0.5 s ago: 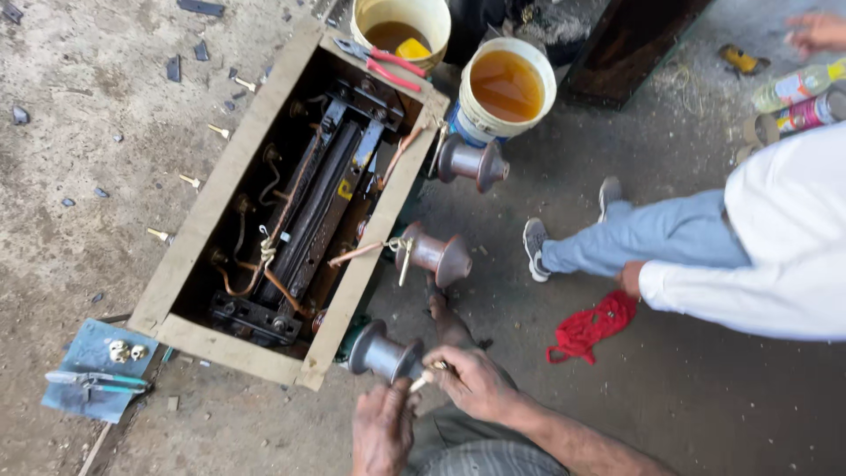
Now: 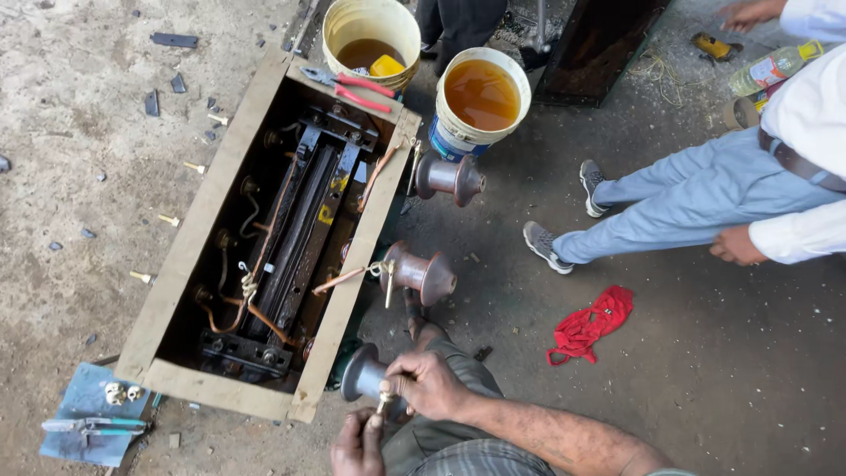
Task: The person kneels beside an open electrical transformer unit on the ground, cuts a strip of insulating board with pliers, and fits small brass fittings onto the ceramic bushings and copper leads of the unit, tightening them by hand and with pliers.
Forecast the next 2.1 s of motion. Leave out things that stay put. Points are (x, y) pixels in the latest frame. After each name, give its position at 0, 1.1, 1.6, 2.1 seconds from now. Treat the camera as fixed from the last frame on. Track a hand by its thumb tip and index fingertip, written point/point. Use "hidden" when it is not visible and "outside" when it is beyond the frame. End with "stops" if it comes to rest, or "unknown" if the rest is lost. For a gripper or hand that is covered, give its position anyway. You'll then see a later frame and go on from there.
brass threaded terminal stud with nut: (383, 399) (333, 453) (336, 410) (310, 398)
left hand: (376, 414)/(377, 413) (336, 426)/(348, 435) (330, 416)/(330, 407) (304, 384)/(326, 391)
right hand: (383, 384)/(385, 385) (365, 417)/(359, 410) (354, 397)/(349, 394) (334, 371)/(326, 367)

